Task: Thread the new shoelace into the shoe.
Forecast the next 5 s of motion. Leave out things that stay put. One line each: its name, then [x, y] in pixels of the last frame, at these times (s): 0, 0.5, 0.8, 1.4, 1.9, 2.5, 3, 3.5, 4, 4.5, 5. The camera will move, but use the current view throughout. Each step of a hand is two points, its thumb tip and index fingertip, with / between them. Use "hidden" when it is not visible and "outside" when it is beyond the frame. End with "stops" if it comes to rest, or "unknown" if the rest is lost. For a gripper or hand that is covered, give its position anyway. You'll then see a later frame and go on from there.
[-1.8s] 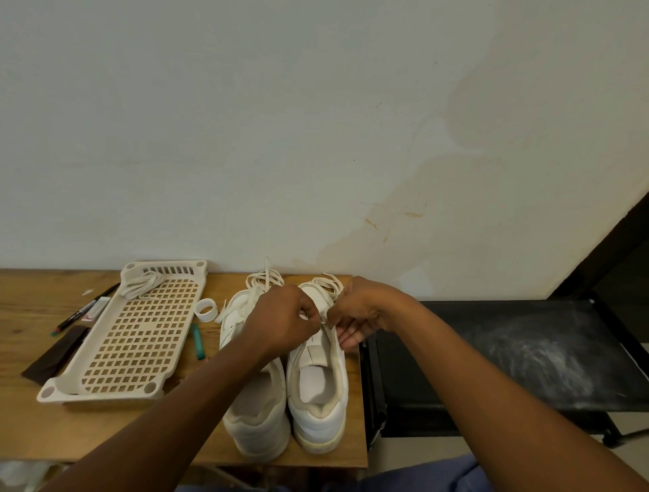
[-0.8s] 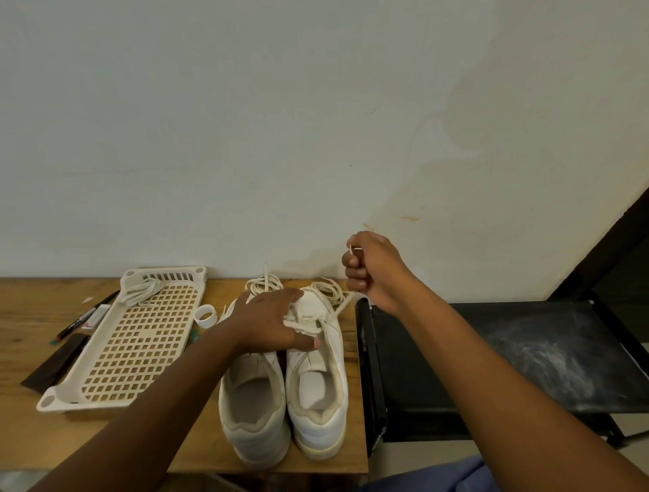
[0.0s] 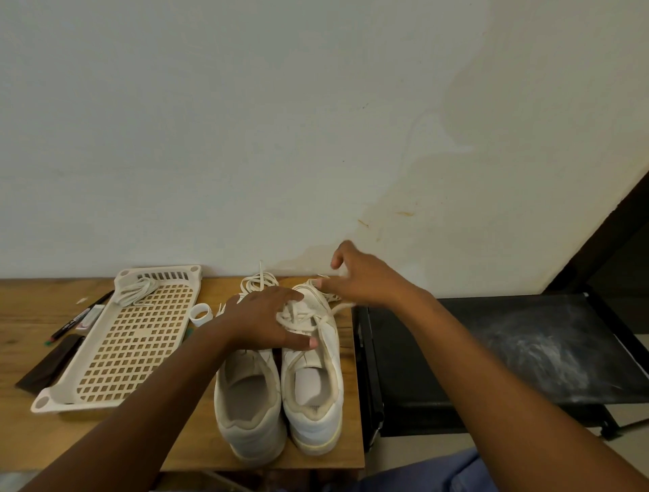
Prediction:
white shoelace: [320, 314] [328, 293] [321, 318] [305, 317] [314, 319] [308, 315] [308, 315] [307, 317] [305, 316] [306, 313] [296, 304]
left hand: [320, 338]/[304, 294] [320, 339]/[302, 292] [317, 340]/[302, 291] [296, 323]/[292, 307] [289, 305]/[274, 319] [260, 229]/[270, 254] [274, 236]/[273, 273] [280, 245]/[276, 280] [282, 249]/[280, 284] [261, 240]/[261, 256] [195, 227]/[191, 207]
right hand: [317, 279]/[331, 272] [341, 233]/[338, 249] [324, 327]/[335, 319] [336, 297]/[357, 315] [348, 330]/[353, 333] [291, 264]/[285, 264] [291, 252]/[289, 263] [287, 266]/[287, 273] [285, 265]/[285, 273] [311, 288]/[316, 280] [316, 305]/[314, 298]

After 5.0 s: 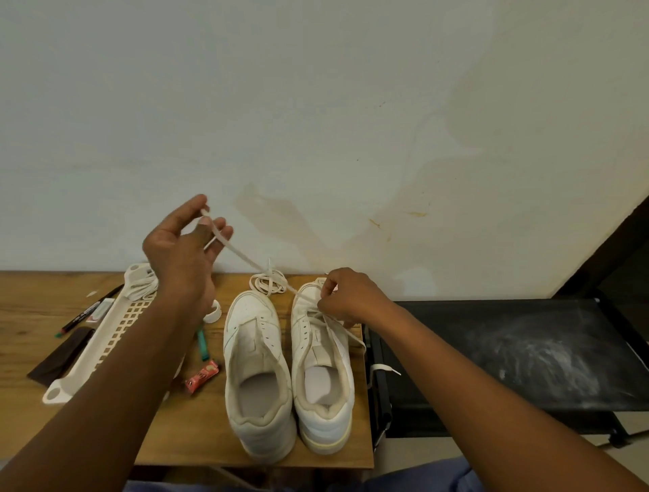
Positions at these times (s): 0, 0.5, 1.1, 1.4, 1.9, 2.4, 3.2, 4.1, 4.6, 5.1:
white shoelace: [307, 302] [311, 315] [326, 315] [327, 316] [328, 317] [328, 314] [327, 317] [330, 306] [335, 306] [332, 319]
left hand: [209, 223]/[205, 202] [292, 280]/[301, 262] [317, 319]/[325, 295] [321, 321]/[332, 288] [319, 316]/[329, 289] [322, 329]/[323, 287] [320, 333]/[319, 288] [319, 335]/[323, 296] [320, 334]/[322, 304] [308, 310]/[315, 310]
right hand: [327, 304]/[325, 297] [324, 306]/[325, 293] [337, 320]/[337, 319] [337, 320]/[336, 320] [338, 321]/[337, 320] [345, 258]/[340, 259] [328, 266]/[338, 273] [409, 185]/[395, 197] [415, 171]/[398, 187] [342, 311]/[333, 308]

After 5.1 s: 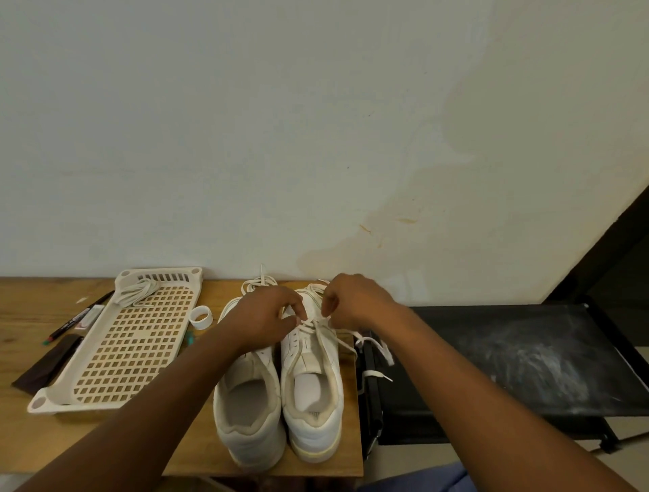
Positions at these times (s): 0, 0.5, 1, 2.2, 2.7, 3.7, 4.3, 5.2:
left hand: [299, 317]/[306, 316] [301, 313]/[303, 312] [297, 313]/[300, 314] [293, 305]/[292, 308] [307, 315]/[307, 314] [303, 312]/[293, 320] [316, 324]/[305, 308] [311, 348]/[295, 324]
right hand: [333, 318]/[324, 314] [330, 317]/[331, 317] [327, 327]/[326, 326] [330, 323]/[324, 316] [330, 324]/[335, 324] [326, 327]/[325, 322] [330, 298]/[337, 302] [324, 315]/[314, 311]

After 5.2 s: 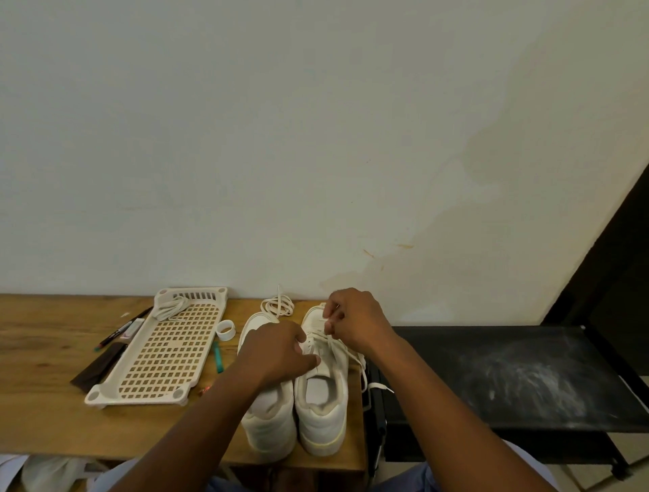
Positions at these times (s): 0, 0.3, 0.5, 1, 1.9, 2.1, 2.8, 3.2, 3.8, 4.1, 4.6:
white shoelace: [329, 340] [314, 340] [311, 344] [307, 344] [310, 331] [309, 333] [308, 333] [303, 327] [301, 330] [305, 331] [313, 331]
left hand: [320, 352]/[306, 333] [317, 349]/[306, 328] [318, 352]/[308, 331] [297, 340]/[306, 337] [267, 274]/[265, 276] [299, 336]/[300, 327] [301, 331]/[298, 325] [277, 281]/[281, 291] [256, 262]/[264, 283] [270, 263]/[272, 261] [305, 282]/[311, 277]
right hand: [330, 324]/[323, 321] [324, 336]/[322, 334] [317, 340]/[319, 337] [314, 341]/[311, 338] [333, 326]/[315, 317] [319, 345]/[314, 318] [317, 349]/[315, 315] [315, 350]/[314, 317] [314, 330]/[313, 314] [305, 301]/[299, 295] [303, 305]/[306, 307]

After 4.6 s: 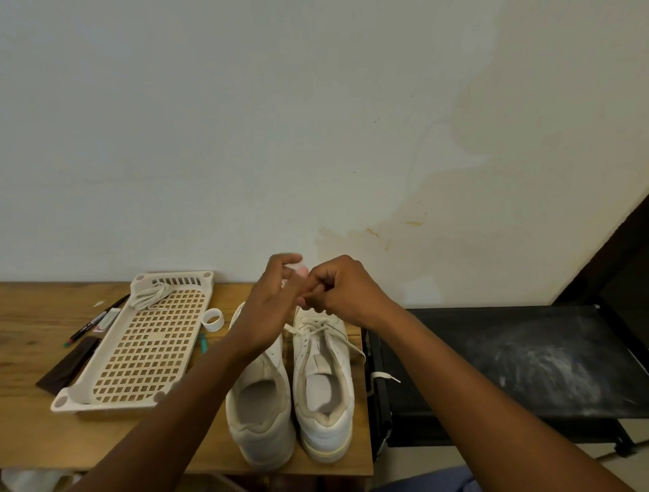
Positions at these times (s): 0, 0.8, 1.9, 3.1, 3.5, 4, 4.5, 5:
white shoelace: [312, 326] [315, 323] [329, 332] [334, 329] [329, 322] [327, 325] [325, 331] [334, 335]
left hand: [302, 270]/[309, 263] [313, 316]/[317, 314] [321, 336]/[326, 341] [329, 345]/[326, 310] [330, 343]/[319, 302] [331, 344]/[319, 302] [335, 350]/[319, 305] [334, 354]/[320, 309]
right hand: [300, 295]/[303, 297] [323, 338]/[338, 339] [345, 338]/[337, 335] [341, 273]/[342, 282] [336, 286]/[333, 292] [329, 298]/[332, 305] [328, 346]/[335, 340] [358, 347]/[371, 354]

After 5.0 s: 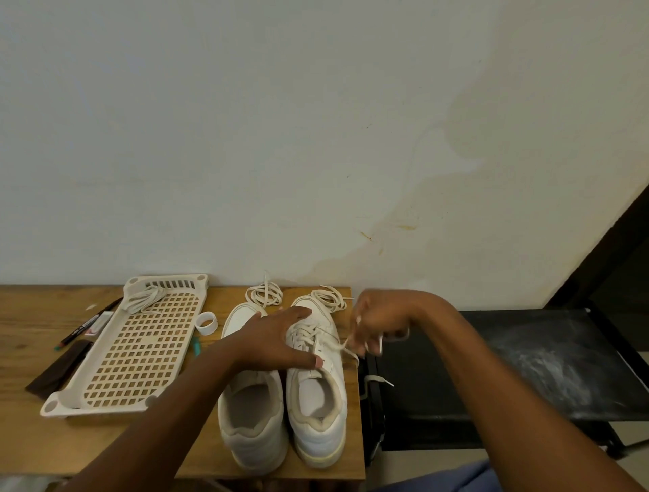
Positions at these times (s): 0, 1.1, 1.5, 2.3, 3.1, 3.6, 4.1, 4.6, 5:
white shoelace: [327, 338] [317, 329] [317, 331] [311, 328] [304, 335] [301, 339] [300, 340] [302, 333] [301, 334]
left hand: [326, 357]/[313, 312] [320, 295]/[325, 292] [325, 296]/[328, 281] [270, 313]/[268, 293] [288, 356]/[294, 347] [290, 352]/[296, 343] [292, 350]/[298, 345] [285, 323]/[285, 329] [288, 314]/[281, 317]
right hand: [350, 350]/[363, 357] [316, 272]/[311, 274] [329, 270]/[319, 270] [352, 249]/[335, 243] [316, 345]/[315, 342] [310, 341]/[308, 341] [302, 349]/[304, 343] [321, 312]/[305, 312] [308, 364]/[304, 298]

